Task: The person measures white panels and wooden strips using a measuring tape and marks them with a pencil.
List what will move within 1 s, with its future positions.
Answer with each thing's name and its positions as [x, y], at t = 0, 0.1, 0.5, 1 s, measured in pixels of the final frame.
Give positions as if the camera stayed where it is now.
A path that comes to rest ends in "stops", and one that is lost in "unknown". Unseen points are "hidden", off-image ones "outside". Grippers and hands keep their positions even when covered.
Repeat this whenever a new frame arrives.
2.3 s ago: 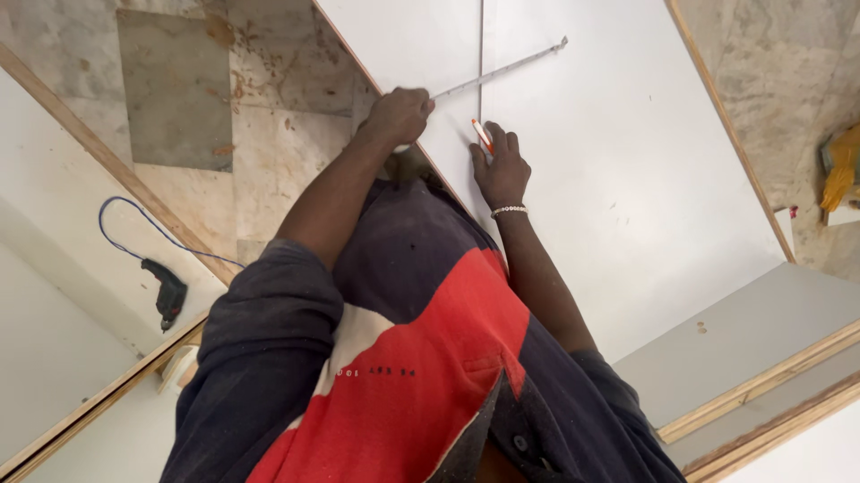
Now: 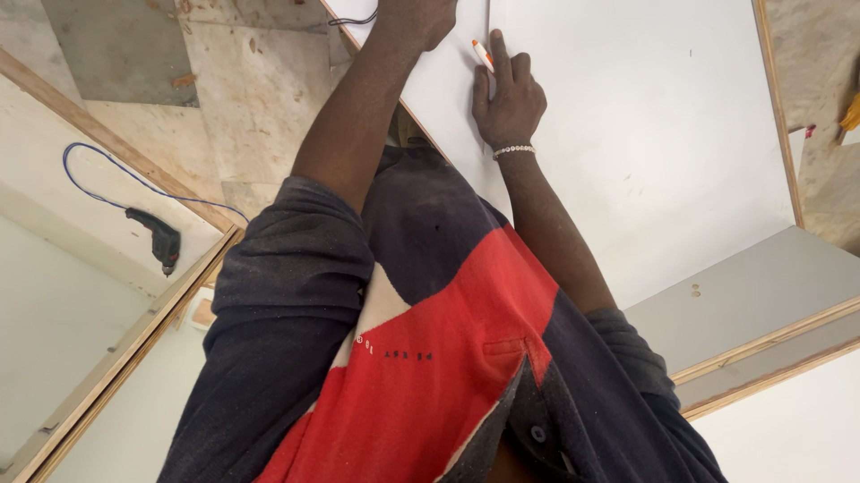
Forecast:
blue and white measuring tape: hidden hidden [392, 124] [341, 204]

